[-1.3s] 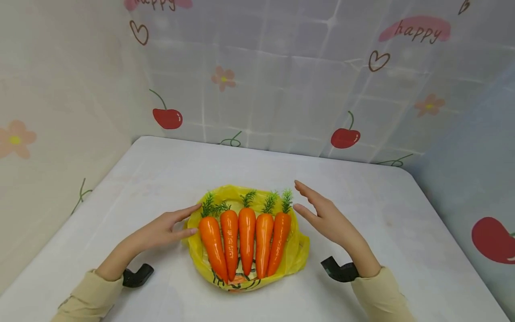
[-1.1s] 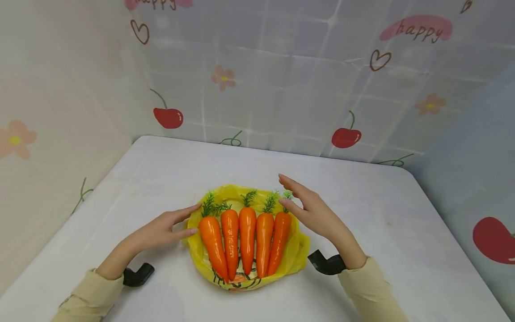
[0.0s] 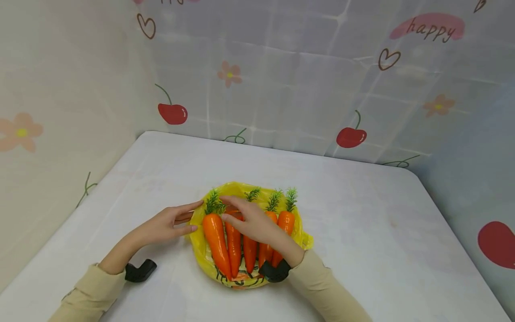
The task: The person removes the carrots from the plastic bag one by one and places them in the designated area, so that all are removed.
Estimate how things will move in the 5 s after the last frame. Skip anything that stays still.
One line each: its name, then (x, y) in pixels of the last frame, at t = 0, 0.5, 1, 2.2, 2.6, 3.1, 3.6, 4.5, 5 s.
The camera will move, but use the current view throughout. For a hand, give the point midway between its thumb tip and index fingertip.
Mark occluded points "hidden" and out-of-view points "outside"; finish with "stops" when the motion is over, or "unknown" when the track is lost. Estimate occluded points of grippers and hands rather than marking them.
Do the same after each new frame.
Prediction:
orange toy carrot: (216, 240) (216, 240) (215, 243) (211, 241) (212, 240) (213, 236) (217, 229) (252, 202) (285, 199)
right hand: (222, 208) (212, 215) (207, 219) (201, 225) (203, 222) (205, 215) (209, 205) (249, 181) (284, 178)

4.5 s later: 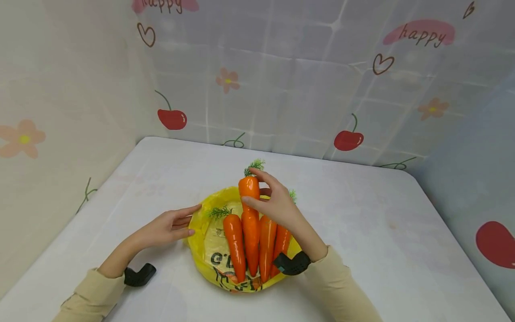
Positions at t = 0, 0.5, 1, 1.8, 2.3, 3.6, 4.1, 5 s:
orange toy carrot: (250, 204) (283, 201) (330, 205) (362, 219) (345, 224) (386, 231) stops
right hand: (248, 184) (282, 180) (332, 182) (367, 198) (349, 203) (388, 212) stops

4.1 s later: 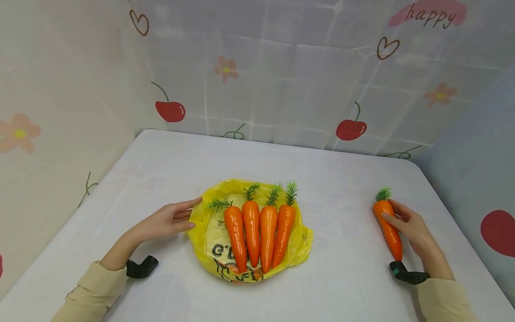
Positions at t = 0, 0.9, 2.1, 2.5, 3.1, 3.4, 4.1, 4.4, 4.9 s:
right hand: (388, 206) (390, 207) (383, 185) (346, 183) (303, 204) (298, 207) (284, 204) stops

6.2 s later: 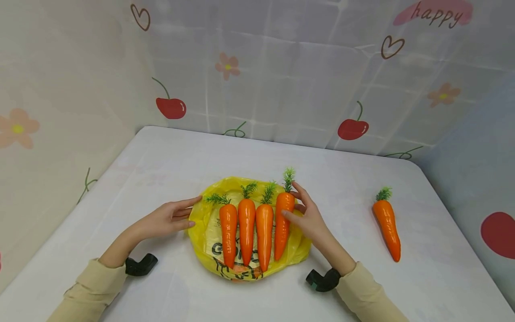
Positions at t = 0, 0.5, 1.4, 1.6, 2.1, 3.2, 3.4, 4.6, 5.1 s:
orange toy carrot: (283, 221) (290, 215) (317, 211) (329, 214) (349, 220) (362, 224) stops
right hand: (288, 196) (297, 191) (326, 189) (338, 191) (356, 197) (367, 203) (368, 203) stops

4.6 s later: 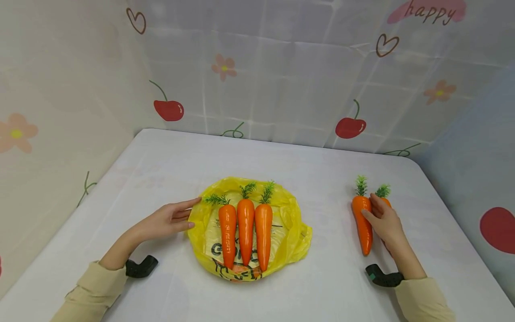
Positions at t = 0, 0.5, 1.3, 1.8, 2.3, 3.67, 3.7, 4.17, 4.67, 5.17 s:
orange toy carrot: (263, 233) (263, 233) (263, 233) (263, 233) (263, 233) (264, 229) (264, 229) (267, 228) (270, 223) (285, 208)
right hand: (369, 201) (370, 200) (343, 188) (283, 203) (269, 211) (261, 214) (261, 214) (263, 212) (268, 207) (286, 194)

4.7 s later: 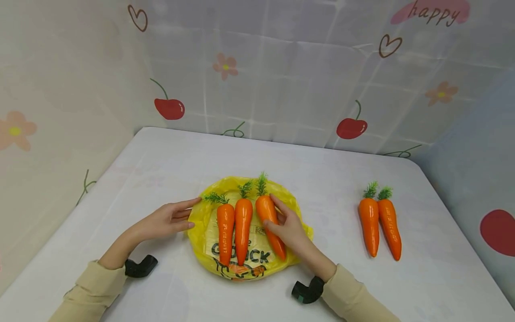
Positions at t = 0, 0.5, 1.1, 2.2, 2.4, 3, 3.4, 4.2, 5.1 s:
orange toy carrot: (270, 224) (286, 208) (313, 207) (343, 217) (344, 218) (347, 218) stops
right hand: (269, 208) (287, 195) (316, 193) (348, 202) (349, 202) (352, 204) (353, 205) (359, 200) (355, 188)

